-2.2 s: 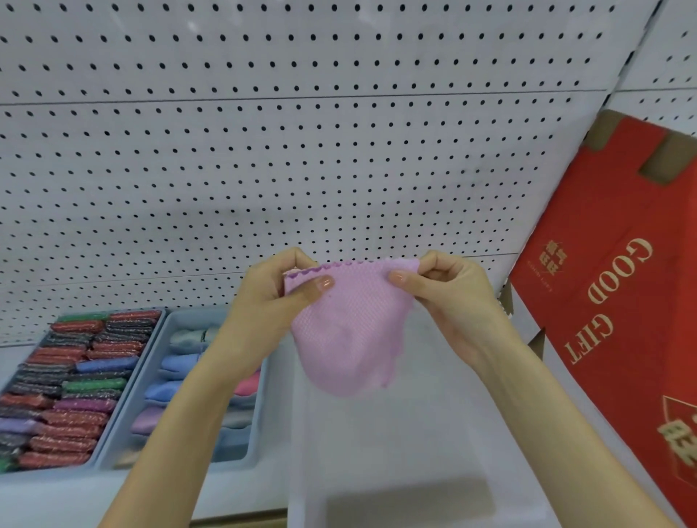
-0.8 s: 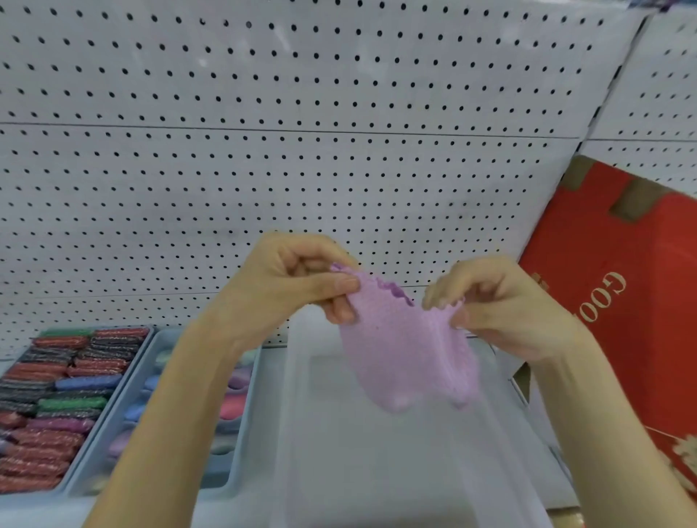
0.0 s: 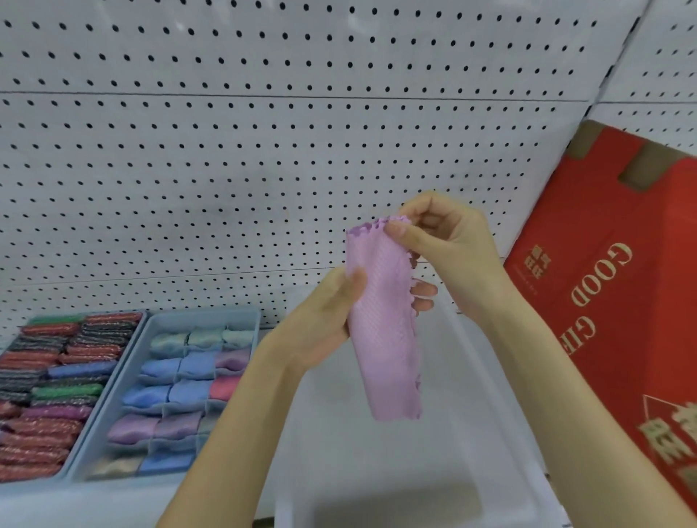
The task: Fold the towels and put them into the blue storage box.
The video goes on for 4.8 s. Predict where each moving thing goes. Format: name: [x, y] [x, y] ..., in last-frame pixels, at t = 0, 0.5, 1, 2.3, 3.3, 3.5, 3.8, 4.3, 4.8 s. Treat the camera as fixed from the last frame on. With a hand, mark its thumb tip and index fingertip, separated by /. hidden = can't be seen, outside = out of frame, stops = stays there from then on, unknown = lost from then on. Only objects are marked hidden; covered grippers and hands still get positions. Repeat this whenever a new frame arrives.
light pink towel: [384, 318] [372, 301] [398, 369] [360, 352] [371, 414] [366, 400] [367, 394] [341, 433] [229, 444]
left hand: [376, 249]/[418, 245] [378, 277]/[401, 272] [382, 342]/[391, 333] [358, 333]/[367, 329] [359, 383]/[349, 392] [352, 381]/[348, 380] [342, 370]/[360, 373] [329, 439]/[318, 423] [179, 426]/[193, 425]
right hand: [386, 225]/[397, 228] [391, 303]/[381, 330] [396, 330]/[388, 328] [373, 361]/[387, 300] [378, 382]/[381, 391] [374, 381]/[373, 377] [380, 385]/[371, 373] [343, 431]/[334, 409] [234, 446]/[233, 435]

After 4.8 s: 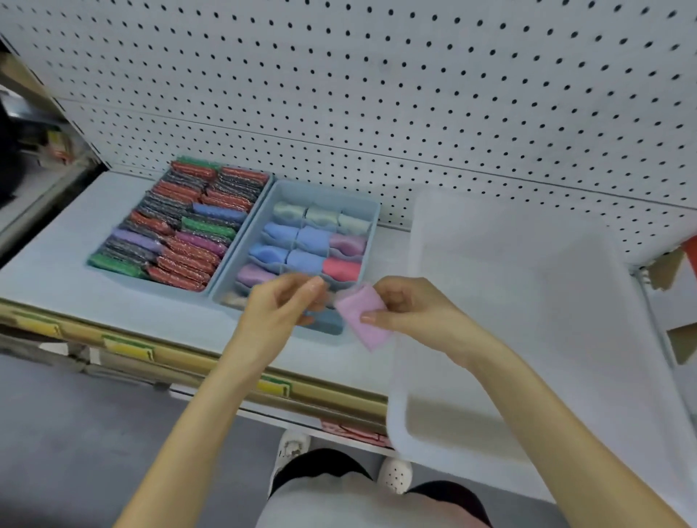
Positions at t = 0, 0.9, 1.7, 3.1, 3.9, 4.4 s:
light pink towel: [363, 315] [316, 318] [318, 322] stops
left hand: [315, 282]/[327, 287] [235, 275]/[244, 282] [234, 274]/[241, 283] [227, 240]/[242, 237] [217, 231]/[236, 233] [217, 234]/[235, 235]
right hand: [362, 319]/[364, 308] [320, 313]/[319, 310] [330, 315]/[326, 325] [304, 270]/[297, 275] [248, 262]/[253, 273] [266, 246]/[270, 241]

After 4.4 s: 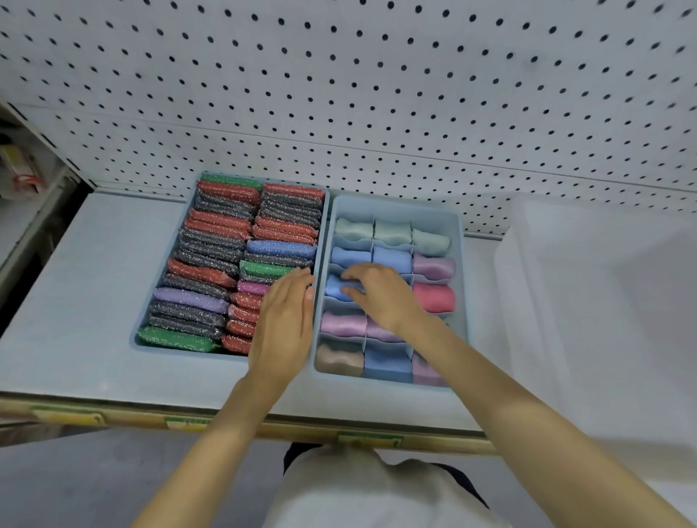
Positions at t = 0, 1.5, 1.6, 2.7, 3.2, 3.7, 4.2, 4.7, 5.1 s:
left hand: [307, 287]/[312, 277] [328, 295]/[326, 279] stops
right hand: [345, 284]/[343, 274] [350, 233]/[354, 236] [348, 231]/[351, 237] [346, 253]/[348, 258] [430, 236]/[423, 240] [429, 267]/[427, 267] [438, 267]/[432, 269] [431, 293]/[430, 291] [436, 294]/[440, 301]

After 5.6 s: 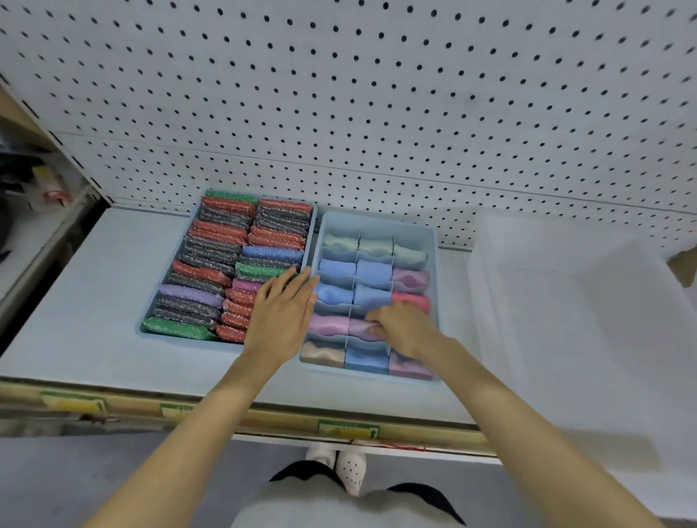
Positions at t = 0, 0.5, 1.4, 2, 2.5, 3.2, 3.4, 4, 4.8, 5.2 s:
left hand: [312, 296]/[311, 281] [312, 294]/[312, 281] [311, 293]/[312, 278] [311, 294]/[312, 278] [311, 295]/[312, 279] [196, 286]/[198, 259] [194, 301]/[198, 269] [223, 291]/[235, 274] [247, 219]/[255, 197] [218, 224]/[227, 200]
right hand: [370, 324]/[375, 330] [366, 315]/[367, 326] [346, 335]/[341, 342] [368, 342]/[358, 347] [374, 347]/[367, 352] [248, 311]/[244, 281] [213, 320]/[235, 300] [245, 272]/[262, 255] [263, 228]/[275, 218] [240, 261]/[261, 244]

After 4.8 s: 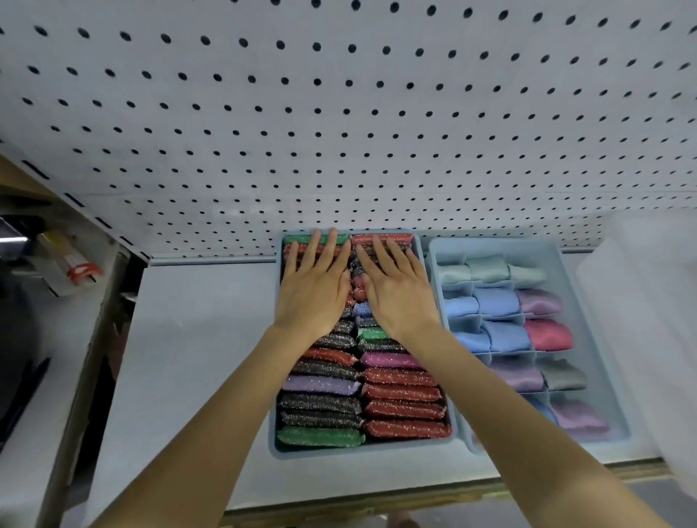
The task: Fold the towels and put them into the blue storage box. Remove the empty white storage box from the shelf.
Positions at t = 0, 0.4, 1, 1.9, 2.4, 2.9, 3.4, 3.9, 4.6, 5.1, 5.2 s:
white plastic storage box: [653, 327] [653, 327] [653, 327] [636, 338] [663, 375] [638, 517] outside outside outside outside outside
left hand: [349, 269]/[345, 235] [349, 300]/[339, 259] [342, 360]/[332, 337] outside/[658, 360] outside outside outside outside unknown
right hand: [367, 275]/[367, 254] [376, 336]/[379, 300] [383, 367]/[375, 334] outside outside outside outside outside outside unknown

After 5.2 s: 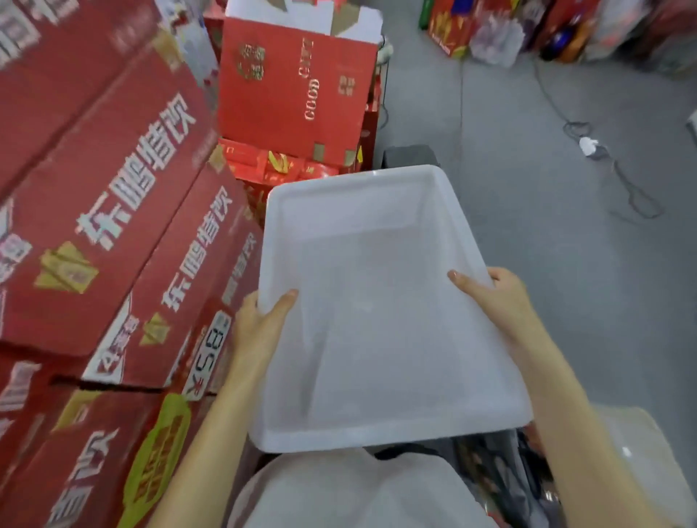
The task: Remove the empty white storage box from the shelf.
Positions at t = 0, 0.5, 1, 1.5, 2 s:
white plastic storage box: [379, 310] [345, 132] [280, 123] [268, 146] [267, 149]
left hand: [297, 287]/[284, 289] [292, 138]/[281, 154] [254, 145]/[244, 164] [261, 178]/[255, 192] [257, 181]/[247, 197]
right hand: [448, 272]/[458, 278] [376, 92]/[386, 102] [292, 89]/[298, 91] [288, 112]/[291, 113] [289, 116]/[290, 111]

